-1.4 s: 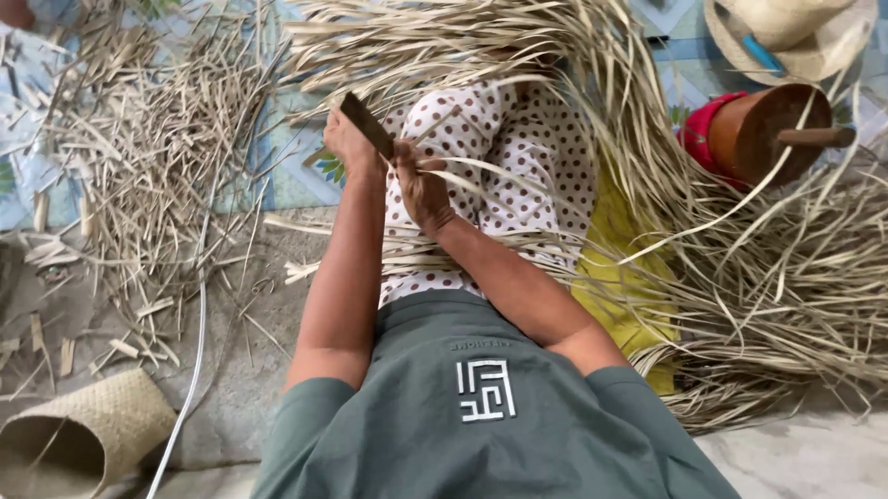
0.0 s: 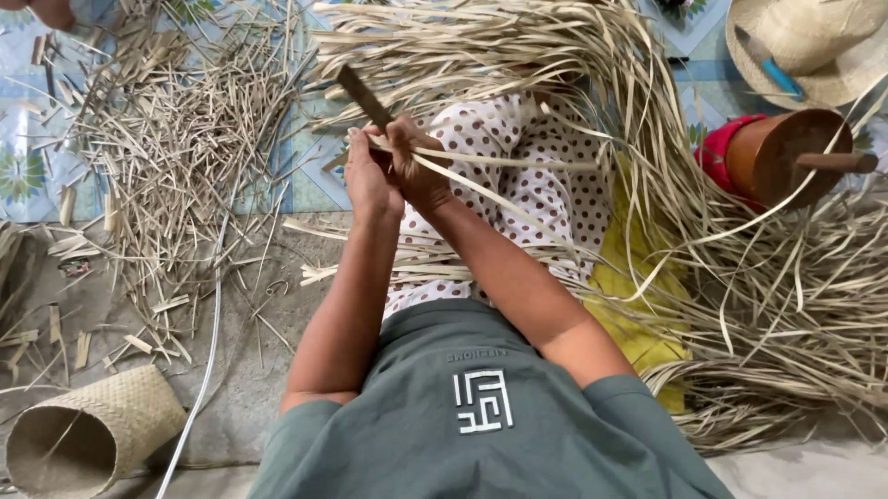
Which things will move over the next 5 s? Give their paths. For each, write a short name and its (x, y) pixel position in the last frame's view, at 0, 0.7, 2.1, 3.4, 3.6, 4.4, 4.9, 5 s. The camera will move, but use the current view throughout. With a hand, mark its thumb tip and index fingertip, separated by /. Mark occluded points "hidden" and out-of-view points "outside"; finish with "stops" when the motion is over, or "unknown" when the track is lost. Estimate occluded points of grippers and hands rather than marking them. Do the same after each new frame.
flat bamboo scraper stick: (377, 112) (404, 168) (471, 110) (426, 136) (448, 146) (456, 100) (453, 101) (448, 102)
small bunch of dried palm strips: (444, 162) (396, 196) (378, 119) (409, 137) (420, 160) (443, 122) stops
left hand: (349, 124)/(370, 120) (274, 139)/(299, 145) (86, 139)/(132, 83) (389, 109)/(402, 112) (358, 106)/(375, 109) (428, 110)/(445, 100) (426, 123)/(437, 112) (430, 125)/(438, 116)
right hand: (380, 139)/(381, 150) (424, 175)/(400, 201) (484, 107)/(460, 132) (442, 154)/(427, 177) (432, 173)/(439, 167) (432, 140)/(449, 134) (441, 126)/(453, 124) (446, 122)/(456, 122)

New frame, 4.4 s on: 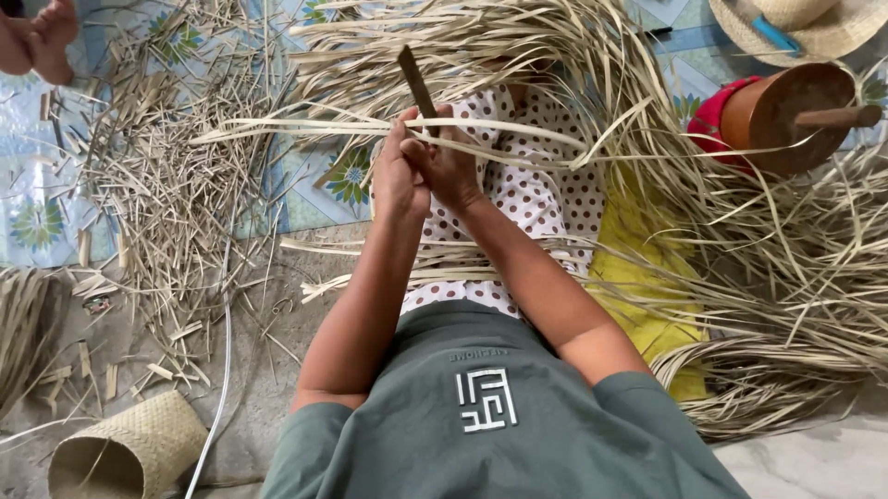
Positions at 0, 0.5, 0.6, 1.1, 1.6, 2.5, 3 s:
flat bamboo scraper stick: (423, 105) (418, 107) (414, 109) (406, 112) (400, 115) (426, 160) (492, 174)
small bunch of dried palm strips: (411, 129) (408, 135) (410, 135) (411, 139) (411, 142) (404, 179) (424, 189)
left hand: (391, 120)/(408, 108) (394, 132)/(406, 120) (398, 134)/(407, 124) (393, 136)/(394, 123) (392, 136)/(402, 135) (334, 134)/(348, 137) (240, 122)/(256, 122)
right hand: (404, 148)/(424, 140) (409, 133)/(424, 130) (413, 129)/(426, 127) (403, 143)/(412, 146) (406, 131)/(412, 144) (424, 179)/(422, 181) (504, 178)/(486, 206)

